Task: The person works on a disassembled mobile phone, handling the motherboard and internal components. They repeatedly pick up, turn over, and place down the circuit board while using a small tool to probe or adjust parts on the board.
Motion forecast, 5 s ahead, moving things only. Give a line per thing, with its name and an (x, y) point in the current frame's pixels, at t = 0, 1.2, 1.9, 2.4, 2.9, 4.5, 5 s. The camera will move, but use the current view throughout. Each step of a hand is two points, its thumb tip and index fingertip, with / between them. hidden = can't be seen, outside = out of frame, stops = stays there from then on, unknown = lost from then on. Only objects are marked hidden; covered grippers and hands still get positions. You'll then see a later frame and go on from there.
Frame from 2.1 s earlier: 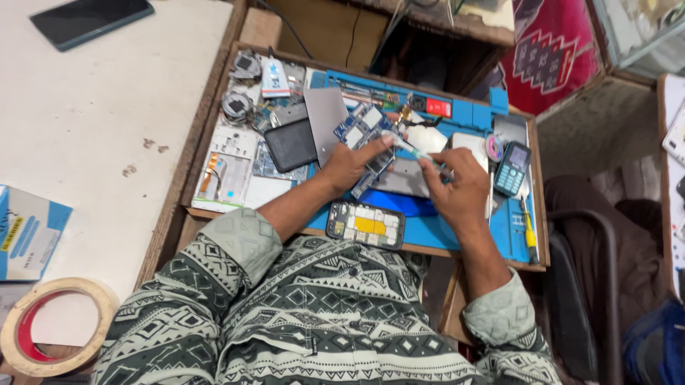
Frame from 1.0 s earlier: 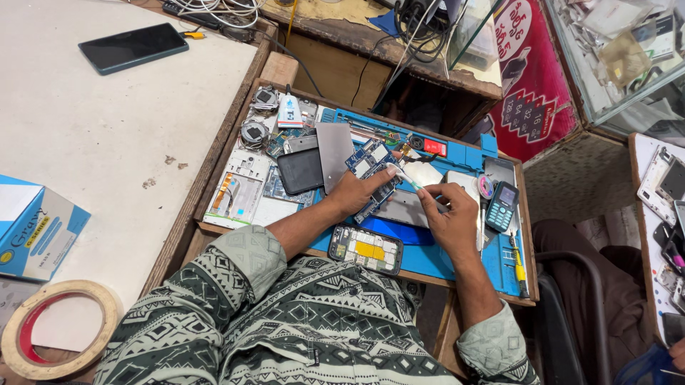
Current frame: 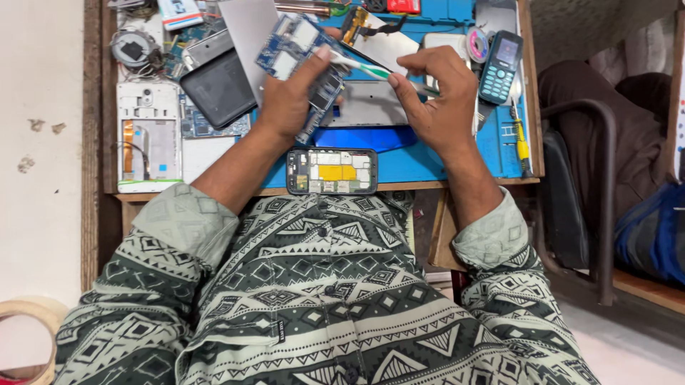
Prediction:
blue circuit board: (303, 66) (305, 60) (308, 46) (310, 38) (267, 63) hidden (182, 51)
green and white toothbrush: (379, 73) (351, 80) hidden hidden (351, 81) hidden hidden
left hand: (326, 51)/(334, 36) (321, 41)/(331, 31) (348, 68)/(340, 51) (349, 80)/(347, 60) (310, 73)/(299, 52) unknown
right hand: (395, 75)/(406, 63) (408, 77)/(425, 60) (145, 19)/outside (136, 17)/(115, 8) (89, 97)/(81, 75) (469, 178)/(461, 165) (477, 156)/(465, 138)

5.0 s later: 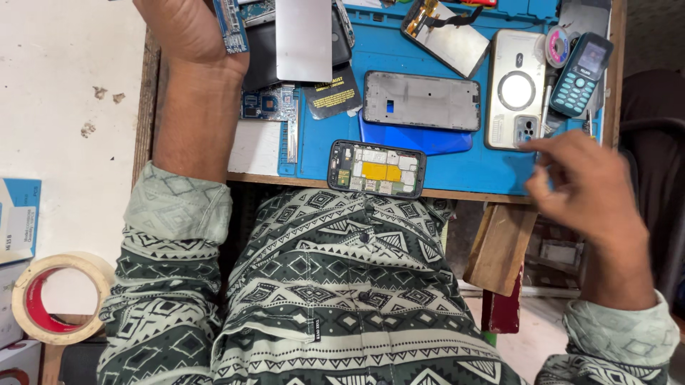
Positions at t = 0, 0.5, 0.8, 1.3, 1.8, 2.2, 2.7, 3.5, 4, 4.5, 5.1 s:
blue circuit board: (230, 24) (304, 25) (350, 26) (361, 43) (367, 47) (371, 52) (379, 59) (374, 67) stops
green and white toothbrush: hidden hidden (413, 85) (420, 81) (501, 119) stops
right hand: (536, 170)/(526, 148) (518, 121)/(523, 111) (511, 103)/(514, 102) (430, 34)/(433, 24) (438, 44)/(443, 22) (409, 62)/(412, 52) (400, 73)/(398, 65) stops

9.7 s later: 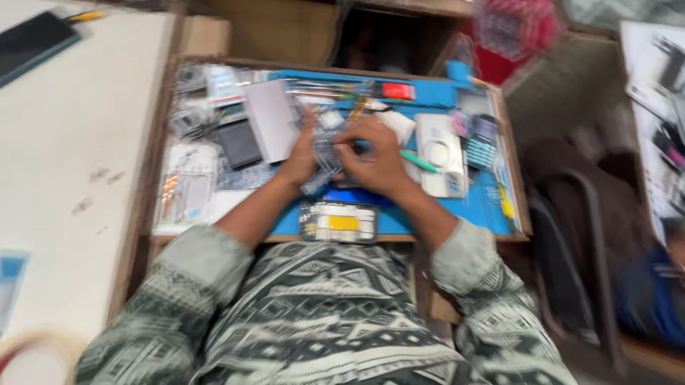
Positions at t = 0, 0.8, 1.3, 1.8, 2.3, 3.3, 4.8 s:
blue circuit board: (326, 144) (334, 129) (335, 129) (324, 120) (330, 151) (346, 142) (343, 118)
left hand: (305, 106)/(346, 127) (351, 136)/(353, 126) (346, 136)/(341, 129) (336, 130)/(330, 120) (346, 155)/(347, 142) (341, 153)/(339, 156) (335, 117)/(338, 109)
right hand: (338, 147)/(339, 139) (360, 122)/(363, 114) (357, 123)/(357, 115) (355, 125)/(356, 113) (426, 96)/(432, 84) (363, 130)/(369, 121) (372, 112)/(378, 106)

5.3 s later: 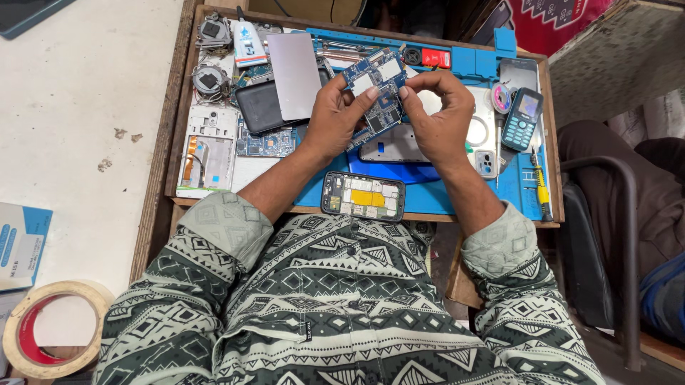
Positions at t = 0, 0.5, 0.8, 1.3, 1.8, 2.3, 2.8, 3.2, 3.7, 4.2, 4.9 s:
blue circuit board: (378, 92) (381, 98) (383, 99) (377, 93) (355, 95) (349, 97) (349, 96) (325, 106) (425, 65) (346, 95) (364, 89)
left hand: (374, 90)/(376, 83) (377, 94)/(377, 80) (378, 93)/(376, 75) (365, 85)/(374, 78) (336, 65)/(377, 86) (326, 61)/(379, 85) (323, 63)/(378, 85) (315, 70)/(353, 98) (412, 46)/(430, 83) (329, 71)/(360, 88) (354, 71)/(363, 95)
right hand: (403, 90)/(410, 86) (406, 88)/(413, 84) (405, 87)/(410, 84) (400, 89)/(404, 87) (390, 100)/(396, 94) (378, 115)/(381, 109) (372, 123)/(370, 112) (354, 125)/(353, 112) (415, 94)/(417, 93) (353, 128)/(354, 120) (363, 126)/(362, 117)

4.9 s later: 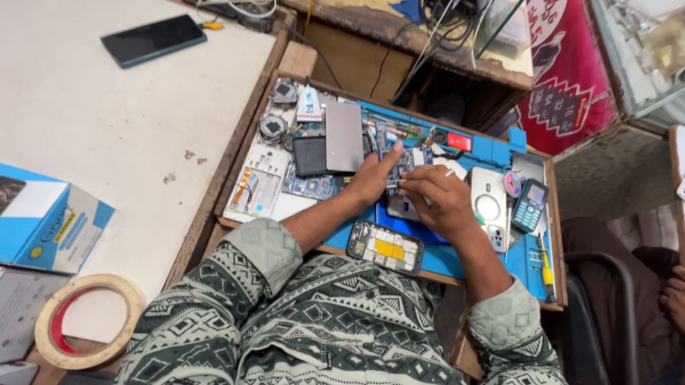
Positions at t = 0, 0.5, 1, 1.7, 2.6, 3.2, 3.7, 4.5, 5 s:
blue circuit board: (402, 160) (394, 169) (398, 168) (398, 166) (385, 161) (392, 168) (397, 165) stops
left hand: (397, 146)/(400, 165) (400, 162)/(403, 171) (405, 158)/(404, 172) (393, 154)/(397, 164) (385, 147)/(395, 159) (384, 156)/(390, 172) (390, 155)/(397, 170) stops

